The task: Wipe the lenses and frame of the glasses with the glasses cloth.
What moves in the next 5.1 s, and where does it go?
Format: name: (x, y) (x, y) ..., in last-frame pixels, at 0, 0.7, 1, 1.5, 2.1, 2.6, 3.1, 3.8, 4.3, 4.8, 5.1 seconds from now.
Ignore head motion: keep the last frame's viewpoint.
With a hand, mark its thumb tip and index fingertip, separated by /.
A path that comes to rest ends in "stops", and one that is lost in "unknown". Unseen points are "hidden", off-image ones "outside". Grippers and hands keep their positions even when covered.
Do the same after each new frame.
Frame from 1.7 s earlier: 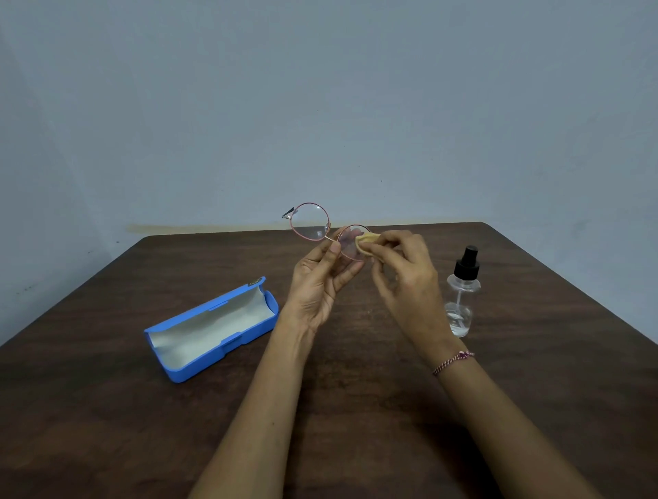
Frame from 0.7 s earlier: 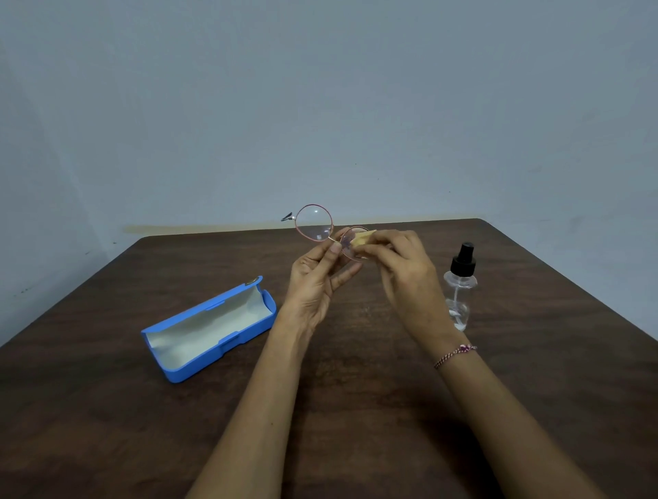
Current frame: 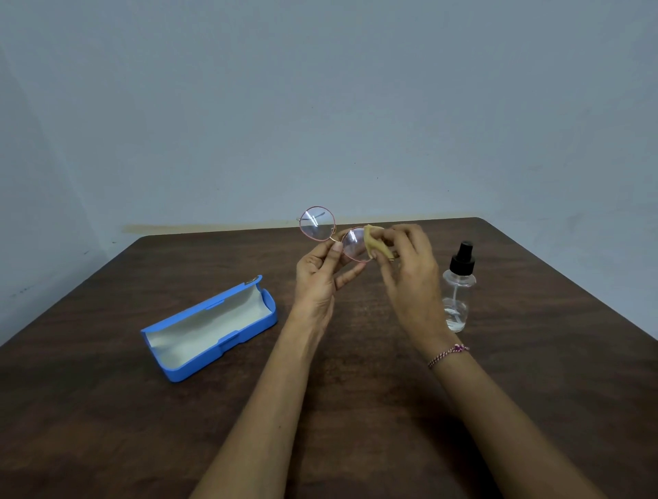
round wire-frame glasses: (337, 235) (336, 235) (339, 243) (331, 250) (328, 243) (330, 242) (341, 242) (337, 230) (317, 220) (305, 219) (292, 219)
yellow glasses cloth: (377, 242) (373, 244) (365, 256) (360, 258) (375, 251) (376, 246) (388, 244) (374, 253) (392, 240) (381, 246) (383, 246)
left hand: (341, 243)/(352, 233) (339, 242)/(352, 234) (346, 240)/(359, 249) (336, 241)/(340, 251) (342, 243)/(346, 233) (349, 246)/(350, 233) (363, 252)/(362, 235) (348, 243)/(346, 224) (323, 232)/(339, 229) (307, 231)/(326, 231) (293, 230)/(311, 227)
right hand: (375, 251)/(378, 231) (368, 249)/(373, 226) (362, 260)/(361, 241) (369, 266)/(367, 253) (381, 254)/(376, 247) (380, 253)/(380, 241) (385, 244)/(391, 244) (369, 255)/(372, 251) (386, 244)/(390, 237) (379, 251)/(382, 243) (381, 250)/(384, 242)

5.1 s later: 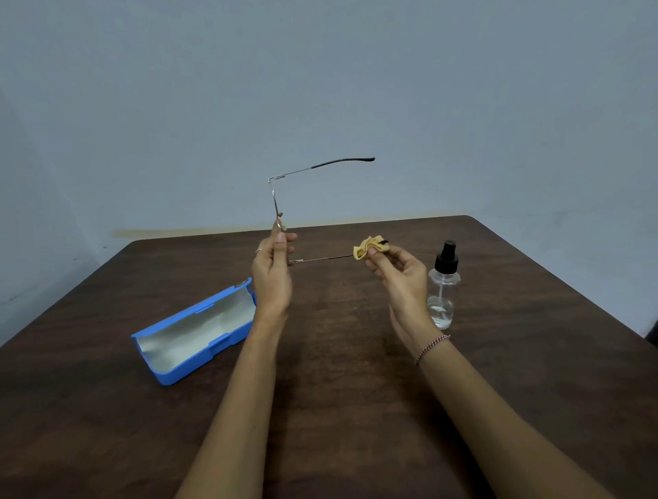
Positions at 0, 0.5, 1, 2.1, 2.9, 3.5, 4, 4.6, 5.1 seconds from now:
round wire-frame glasses: (280, 222) (281, 222) (325, 232) (310, 249) (303, 255) (323, 251) (330, 248) (341, 254) (345, 251)
yellow glasses cloth: (370, 247) (379, 242) (359, 254) (363, 252) (397, 218) (361, 242) (375, 241) (367, 243) (362, 243)
left hand: (281, 233)/(298, 231) (279, 232)/(293, 225) (341, 250)/(335, 234) (302, 230)/(301, 218) (296, 241)/(291, 222) (333, 249)/(313, 218) (353, 261)/(325, 217) (358, 268)/(341, 222) (352, 269)/(343, 224)
right hand: (368, 251)/(371, 243) (377, 244)/(384, 237) (351, 258)/(355, 250) (360, 254)/(364, 248) (398, 232)/(405, 213) (366, 241)/(370, 229) (382, 237)/(382, 230) (371, 248)/(368, 238) (355, 248)/(361, 237)

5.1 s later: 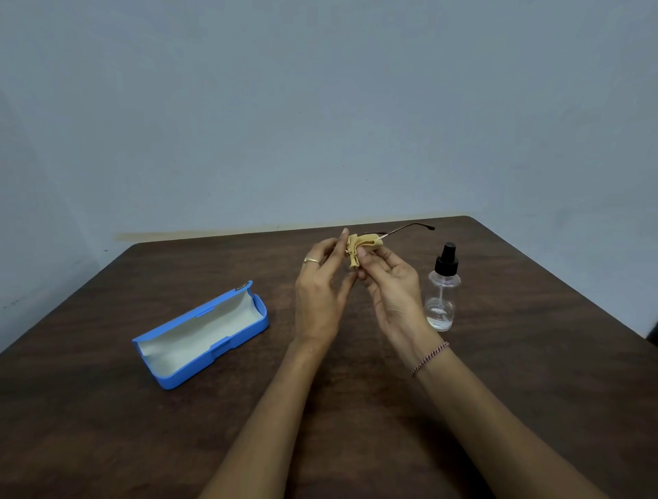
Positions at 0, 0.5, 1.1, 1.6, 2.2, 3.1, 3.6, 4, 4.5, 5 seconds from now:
round wire-frame glasses: (345, 254) (345, 253) (343, 254) (327, 256) (323, 261) (322, 257) (318, 255) stops
yellow glasses cloth: (362, 246) (368, 246) (364, 248) (358, 226) (346, 229) (380, 208) (327, 244) (342, 241) (357, 230) (371, 220)
left hand: (352, 271)/(343, 227) (352, 273)/(345, 229) (352, 273)/(343, 235) (341, 266)/(317, 233) (335, 272)/(309, 243) (332, 270)/(303, 239) (324, 270)/(301, 229) (333, 266)/(291, 223) (333, 267)/(310, 235) (329, 266)/(305, 234)
right hand: (355, 251)/(360, 240) (364, 246)/(366, 238) (354, 252)/(360, 240) (350, 227)/(357, 218) (336, 235)/(342, 223) (375, 210)/(380, 201) (312, 255)/(317, 245) (329, 241)/(332, 242) (343, 232)/(347, 229) (360, 221)/(364, 215)

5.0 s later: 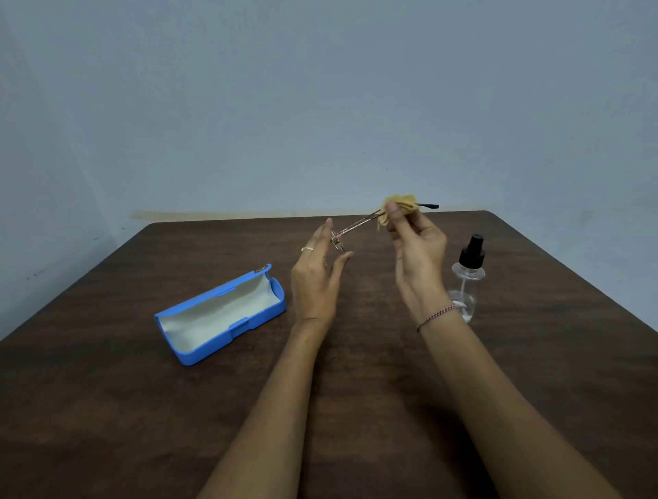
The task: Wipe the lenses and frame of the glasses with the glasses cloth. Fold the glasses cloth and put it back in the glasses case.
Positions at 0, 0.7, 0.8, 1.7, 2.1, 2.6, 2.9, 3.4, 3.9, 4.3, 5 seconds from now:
round wire-frame glasses: (338, 241) (333, 239) (332, 239) (337, 240) (342, 256) (353, 274) (362, 276) (370, 286) (364, 296) stops
yellow glasses cloth: (398, 207) (413, 198) (415, 198) (370, 276) (372, 321) (370, 344) (374, 330) stops
left hand: (350, 252)/(327, 219) (339, 252)/(319, 219) (337, 251)/(318, 219) (344, 248)/(317, 224) (345, 260)/(325, 244) (348, 273)/(328, 260) (345, 269)/(335, 265) (349, 273)/(346, 282) (341, 272)/(340, 297) (317, 282)/(326, 298) (321, 289)/(332, 311)
right hand: (387, 207)/(391, 201) (406, 197)/(411, 193) (410, 196)/(414, 192) (364, 283)/(379, 259) (382, 319)/(370, 314) (366, 339)/(366, 328) (403, 286)/(402, 287) (411, 281)/(412, 271) (405, 290)/(404, 280) (407, 293)/(402, 285) (410, 295)/(403, 288)

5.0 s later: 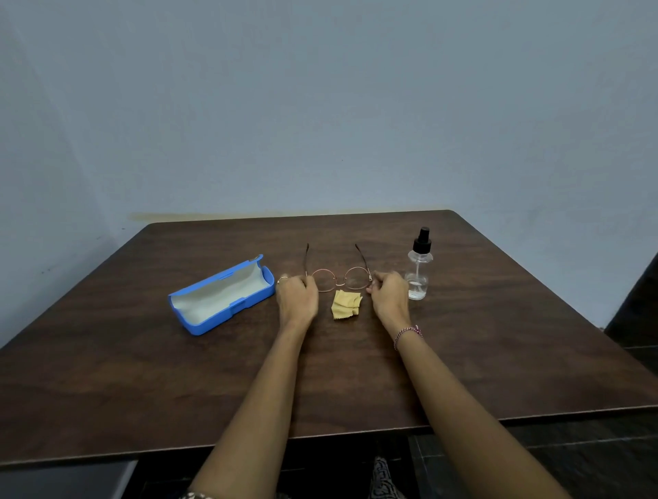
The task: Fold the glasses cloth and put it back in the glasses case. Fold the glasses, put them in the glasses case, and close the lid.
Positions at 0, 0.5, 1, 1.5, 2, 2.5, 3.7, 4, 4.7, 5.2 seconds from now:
yellow glasses cloth: (347, 303) (347, 303) (342, 312) (301, 294) (236, 296) (223, 291) (227, 299) stops
left hand: (304, 275)/(314, 293) (333, 292)/(327, 299) (340, 309)/(333, 311) (281, 297)/(267, 287) (210, 304)/(185, 299) (191, 296)/(162, 289) (185, 304)/(171, 287) (176, 300)/(161, 290) (296, 274)/(286, 262) (320, 283)/(306, 264)
right hand: (378, 280)/(373, 275) (357, 289)/(357, 287) (341, 309)/(346, 301) (322, 277)/(334, 265) (270, 280)/(280, 268) (255, 274)/(263, 265) (265, 273)/(268, 258) (273, 269)/(274, 258) (364, 259)/(359, 252) (372, 271)/(367, 265)

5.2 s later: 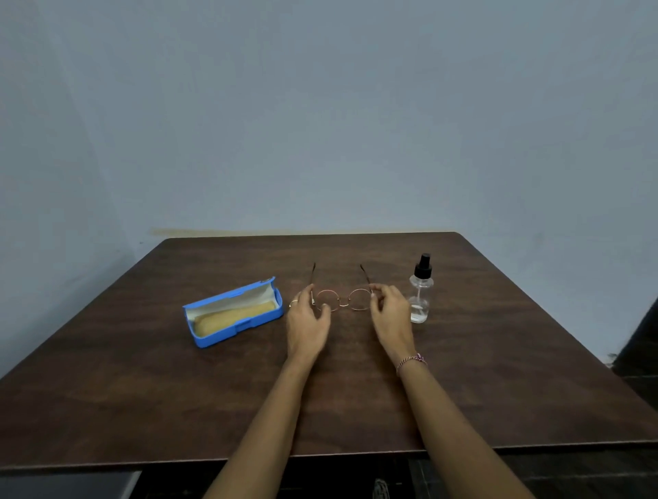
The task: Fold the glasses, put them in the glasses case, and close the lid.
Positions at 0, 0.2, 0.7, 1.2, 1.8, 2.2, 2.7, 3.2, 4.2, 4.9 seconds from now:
left hand: (324, 304)/(311, 285) (325, 304)/(311, 286) (320, 303)/(312, 292) (312, 295)/(315, 298) (303, 301)/(300, 290) (307, 301)/(303, 290) (309, 302)/(303, 290) (311, 299)/(309, 287) (292, 302)/(300, 287) (309, 304)/(301, 290)
right hand: (374, 294)/(370, 287) (375, 294)/(376, 287) (373, 297)/(372, 294) (373, 292)/(369, 301) (367, 300)/(372, 285) (372, 297)/(368, 289) (374, 296)/(365, 291) (376, 296)/(371, 290) (379, 282)/(368, 286) (365, 295)/(372, 282)

